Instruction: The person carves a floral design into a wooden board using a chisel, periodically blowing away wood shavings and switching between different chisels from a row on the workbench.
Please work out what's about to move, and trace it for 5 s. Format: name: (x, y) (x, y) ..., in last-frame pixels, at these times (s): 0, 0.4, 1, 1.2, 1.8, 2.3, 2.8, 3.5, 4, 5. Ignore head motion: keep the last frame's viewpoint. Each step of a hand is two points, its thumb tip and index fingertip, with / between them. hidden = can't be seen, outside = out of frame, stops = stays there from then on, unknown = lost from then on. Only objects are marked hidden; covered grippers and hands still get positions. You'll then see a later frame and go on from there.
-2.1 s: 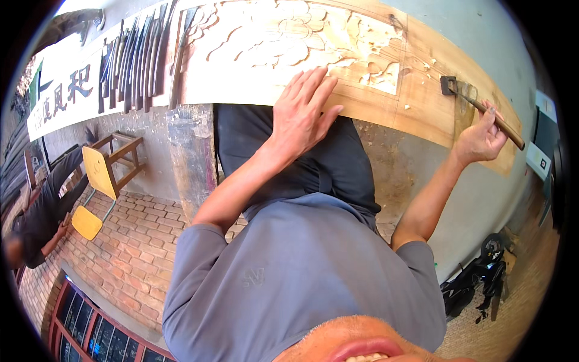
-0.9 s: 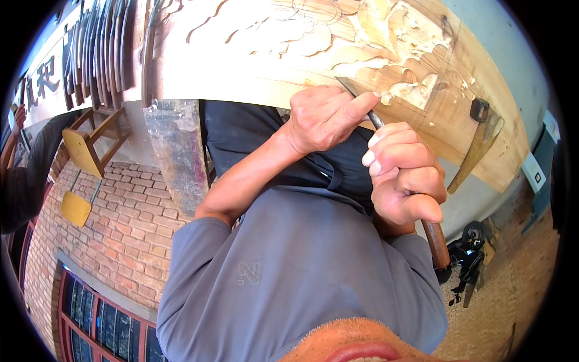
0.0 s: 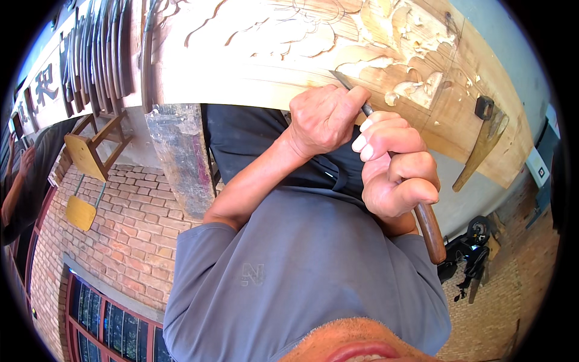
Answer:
flat chisel with brown wooden handle: (394, 152) (372, 158) (444, 132) (406, 138) (378, 103) (385, 105) (389, 111) (388, 109) (398, 109) (443, 115)
left hand: (359, 105)/(362, 92) (357, 106)/(356, 93) (376, 101)/(387, 98) (346, 96)/(357, 87) (342, 100)/(353, 85) (395, 123)/(410, 107) (391, 115)/(402, 104) (398, 117)/(401, 99) (396, 112)/(412, 100) (423, 129)/(414, 91)
right hand: (436, 213)/(391, 173) (380, 198)/(359, 160) (488, 167)/(446, 122) (451, 180)/(407, 128) (418, 142)/(411, 118) (423, 135)/(416, 113) (427, 140)/(419, 115) (431, 137)/(419, 111) (443, 138)/(430, 112) (433, 138)/(427, 87)

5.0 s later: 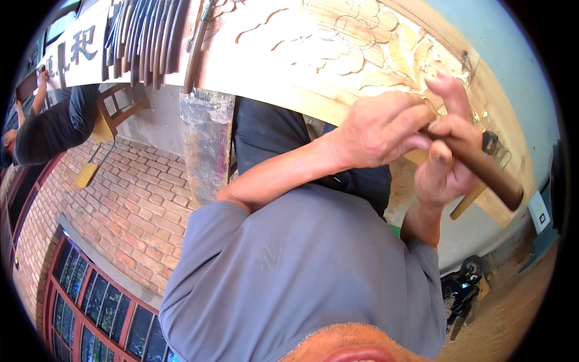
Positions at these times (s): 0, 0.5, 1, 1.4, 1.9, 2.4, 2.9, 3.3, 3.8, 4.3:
flat chisel with brown wooden handle: (443, 138) (277, 150) (274, 130) (270, 127) (267, 125) (269, 129) (274, 128) (274, 129) (306, 150) (278, 133)
left hand: (427, 150)/(424, 117) (303, 116)/(302, 91) (317, 95)/(307, 81) (311, 94)/(302, 84) (308, 95)/(301, 83) (310, 100)/(307, 86) (314, 95)/(303, 85) (314, 105)/(311, 86) (315, 101)/(316, 88) (314, 104)/(309, 89)
right hand: (429, 149)/(433, 113) (238, 190)/(255, 153) (230, 181)/(249, 146) (227, 172)/(251, 136) (226, 161)/(251, 123) (238, 162)/(262, 123) (238, 172)/(263, 129) (247, 154)/(270, 116) (294, 151)/(305, 129) (246, 146)/(268, 132)

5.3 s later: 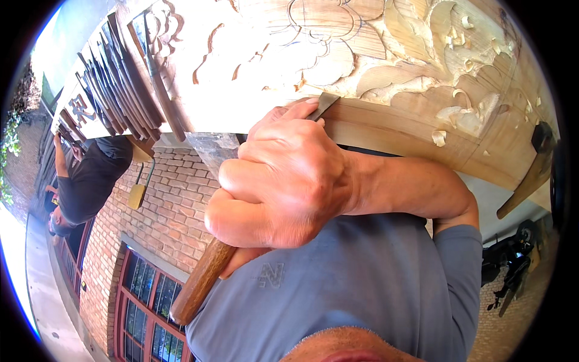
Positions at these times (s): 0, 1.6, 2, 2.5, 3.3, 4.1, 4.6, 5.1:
flat chisel with brown wooden handle: (258, 195) (246, 176) (272, 204) (262, 193) (396, 225) (400, 214) (403, 210) (392, 212)
left hand: (323, 126)/(310, 109) (341, 119)/(334, 98) (339, 125)/(334, 102) (339, 133)/(333, 110) (366, 132)/(374, 132) (366, 129)/(369, 118) (365, 121)/(371, 118) (368, 127)/(366, 115)
right hand: (220, 260)/(249, 198) (212, 225)/(235, 184) (251, 270)/(282, 205) (247, 210)/(264, 193) (365, 318)/(386, 247) (373, 323)/(393, 240) (378, 297)/(392, 238) (359, 287)/(376, 238)

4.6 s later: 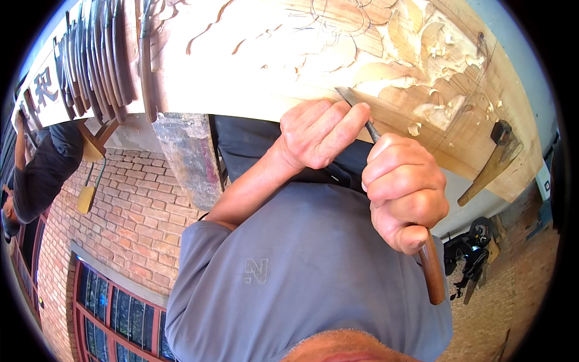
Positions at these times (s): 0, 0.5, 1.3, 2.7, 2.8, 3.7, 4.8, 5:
flat chisel with brown wooden handle: (400, 181) (391, 183) (392, 182) (394, 164) (390, 164) (375, 170) (362, 166) (331, 184)
left hand: (352, 111)/(364, 105) (354, 116)/(359, 103) (344, 112)/(353, 94) (347, 113)/(352, 90) (347, 110)/(349, 88) (345, 112)/(343, 91) (340, 109)/(331, 85) (338, 120)/(328, 106)
right hand: (406, 253)/(393, 207) (389, 245)/(381, 207) (390, 230)/(376, 194) (437, 196)/(381, 187) (429, 178)/(378, 182) (384, 206)/(358, 177) (327, 176)/(322, 165) (265, 217)/(293, 176)

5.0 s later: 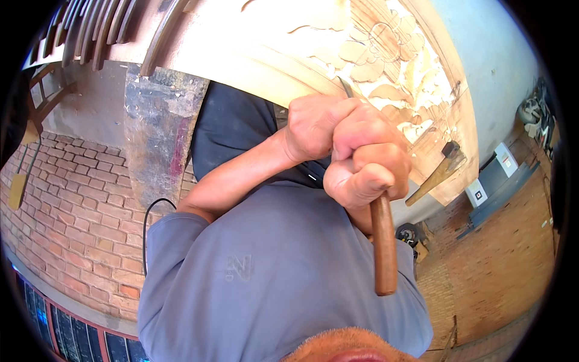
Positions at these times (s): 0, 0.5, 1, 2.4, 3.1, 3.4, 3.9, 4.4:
flat chisel with brown wooden handle: (376, 172) (429, 192) (436, 167) (413, 171) (465, 102) (437, 73) (442, 160) (436, 161)
left hand: (359, 122)/(359, 108) (393, 141)/(408, 130) (388, 125)/(408, 116) (381, 127)/(396, 115) (356, 130)/(345, 108) (301, 33)/(305, 20) (384, 138)/(401, 110) (383, 134)/(399, 109)
right hand: (388, 187)/(358, 160) (450, 252)/(430, 202) (489, 222)/(446, 190) (450, 227)/(418, 193) (528, 130)/(503, 107) (508, 70)/(482, 63) (495, 213)/(458, 179) (489, 218)/(445, 181)

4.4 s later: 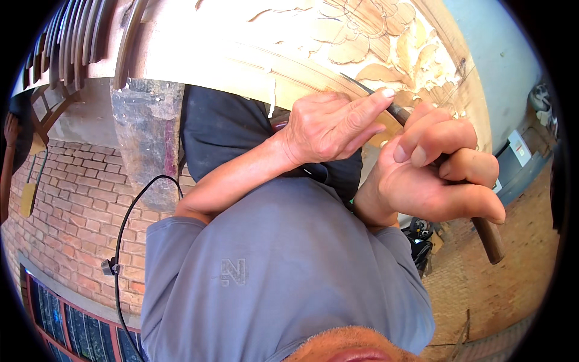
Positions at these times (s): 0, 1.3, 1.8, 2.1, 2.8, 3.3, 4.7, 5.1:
flat chisel with brown wooden handle: (434, 152) (368, 170) (397, 169) (396, 163) (396, 159) (397, 151) (365, 243) (325, 235)
left hand: (375, 122)/(387, 92) (350, 118)/(354, 99) (347, 109)/(365, 89) (343, 106)/(365, 86) (343, 102)/(365, 83) (342, 103)/(362, 81) (342, 191)/(337, 190) (323, 207)/(318, 202)
right hand: (499, 225)/(445, 176) (386, 287)/(360, 208) (446, 267)/(389, 205) (447, 264)/(390, 199) (452, 254)/(389, 190) (463, 247)/(400, 188) (342, 282)/(360, 242) (313, 277)/(317, 245)

